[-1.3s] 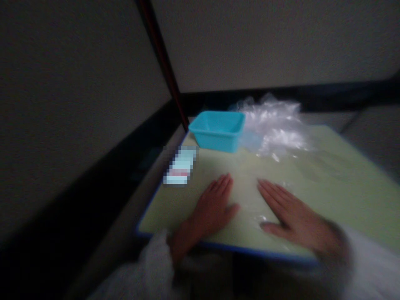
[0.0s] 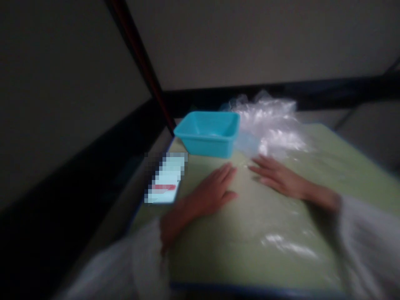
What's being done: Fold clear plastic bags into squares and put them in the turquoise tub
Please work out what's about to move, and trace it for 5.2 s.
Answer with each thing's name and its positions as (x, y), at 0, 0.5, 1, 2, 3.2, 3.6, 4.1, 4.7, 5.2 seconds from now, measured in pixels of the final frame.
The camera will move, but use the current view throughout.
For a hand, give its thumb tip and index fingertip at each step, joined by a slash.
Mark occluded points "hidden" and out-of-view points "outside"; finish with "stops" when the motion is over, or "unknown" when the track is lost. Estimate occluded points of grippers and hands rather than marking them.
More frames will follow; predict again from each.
clear plastic bag: (262, 212) (262, 212) (264, 211) (261, 210) (262, 193) (260, 186) (260, 186) (261, 170) (255, 169)
left hand: (234, 195)/(236, 172) (223, 181)/(226, 170) (226, 181)/(232, 176) (221, 175)/(225, 171) (221, 165)/(222, 163) (220, 165)/(222, 162) (229, 165)/(228, 165) (232, 168)/(231, 170) (221, 183)/(224, 186)
right hand: (260, 181)/(249, 169) (265, 178)/(252, 163) (268, 173)/(259, 167) (267, 172)/(263, 164) (282, 160)/(278, 158) (293, 161)/(294, 162) (284, 169)/(285, 168) (289, 163)/(291, 164) (288, 182)/(284, 189)

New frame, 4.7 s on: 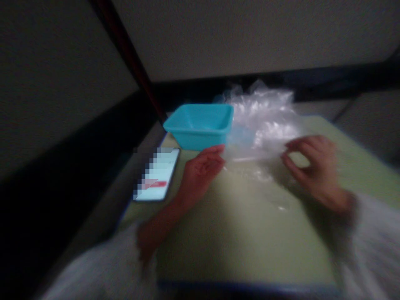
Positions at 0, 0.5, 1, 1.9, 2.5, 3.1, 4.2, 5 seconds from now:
clear plastic bag: (255, 165) (249, 164) (254, 208) (255, 206) (256, 206) (255, 207) (252, 208) (250, 208)
left hand: (225, 163)/(224, 166) (214, 179)/(217, 181) (220, 205)/(227, 204) (232, 202)/(240, 182) (233, 203)/(240, 182) (234, 202)/(240, 180) (240, 201)/(244, 174) (230, 188)/(237, 181)
right hand: (285, 157)/(286, 158) (284, 177)/(279, 184) (279, 180)/(281, 188) (275, 167)/(270, 166) (276, 165)/(272, 165) (262, 179)/(249, 168) (259, 194)/(250, 163) (257, 189)/(250, 183)

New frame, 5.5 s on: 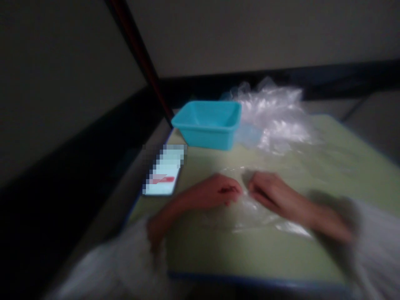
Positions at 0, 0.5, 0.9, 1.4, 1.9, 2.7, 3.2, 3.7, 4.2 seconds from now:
clear plastic bag: (254, 207) (256, 207) (258, 201) (254, 198) (255, 193) (259, 189) stops
left hand: (237, 196)/(241, 201) (240, 196)/(242, 197) (241, 200)/(242, 195) (234, 212)/(243, 194) (226, 217)/(238, 195) (261, 236)/(264, 199) (259, 270)/(264, 216) (269, 280)/(267, 221) (269, 283)/(268, 219)
right hand: (252, 193)/(253, 196) (267, 194)/(268, 198) (276, 189)/(276, 190) (269, 220)/(254, 209) (277, 272)/(242, 225) (290, 255)/(263, 205) (291, 262)/(261, 210) (289, 254)/(267, 204) (295, 278)/(267, 214)

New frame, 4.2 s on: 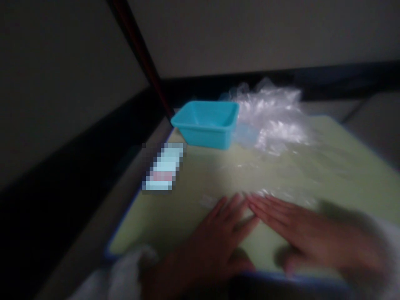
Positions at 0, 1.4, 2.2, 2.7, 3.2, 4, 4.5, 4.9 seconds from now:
clear plastic bag: (255, 188) (256, 189) (257, 196) (260, 197) (257, 197) stops
left hand: (257, 276)/(260, 217) (235, 255)/(241, 198) (235, 190)/(245, 181) (234, 190)/(243, 185) stops
right hand: (283, 272)/(258, 211) (288, 281)/(251, 221) (274, 158)/(277, 164) (275, 161)/(274, 164) (269, 183)/(256, 171) (264, 192)/(250, 174) (264, 196)/(249, 171) (265, 204)/(252, 171)

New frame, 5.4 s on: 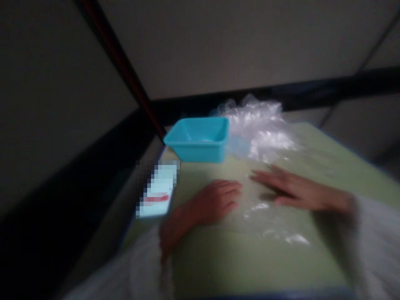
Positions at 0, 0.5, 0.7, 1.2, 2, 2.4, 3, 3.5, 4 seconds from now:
clear plastic bag: (259, 209) (260, 210) (261, 211) (263, 214) (263, 229) (267, 231) (253, 228) stops
left hand: (236, 204)/(241, 199) (236, 204)/(241, 199) (238, 204)/(245, 198) (242, 208)/(248, 205) (252, 242)/(254, 236) (258, 239)/(267, 239) (232, 190)/(238, 190) (228, 187)/(235, 184) (237, 193)/(241, 182)
right hand: (274, 205)/(254, 177) (276, 198)/(258, 178) (279, 190)/(263, 183) (279, 191)/(266, 187) (271, 206)/(251, 185) (267, 212)/(246, 193) (278, 182)/(262, 175) (272, 183)/(258, 173) (265, 197)/(251, 182)

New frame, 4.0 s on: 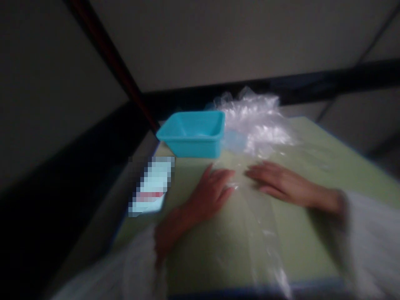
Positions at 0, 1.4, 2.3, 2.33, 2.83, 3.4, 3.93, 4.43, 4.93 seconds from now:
clear plastic bag: (248, 220) (248, 221) (247, 221) (247, 221) (246, 221) (242, 221) (246, 223) (280, 204) (265, 211)
left hand: (233, 189)/(237, 178) (232, 190)/(236, 175) (232, 191)/(236, 176) (232, 191)/(236, 176) (226, 189)/(226, 192) (216, 180)/(221, 171) (237, 198)/(245, 200) (219, 176)/(264, 199) (247, 201)/(243, 178)
right hand: (260, 192)/(247, 178) (259, 202)/(243, 183) (259, 202)/(244, 185) (260, 202)/(244, 184) (259, 204)/(251, 208) (274, 242)/(261, 252) (296, 281)/(307, 299) unknown

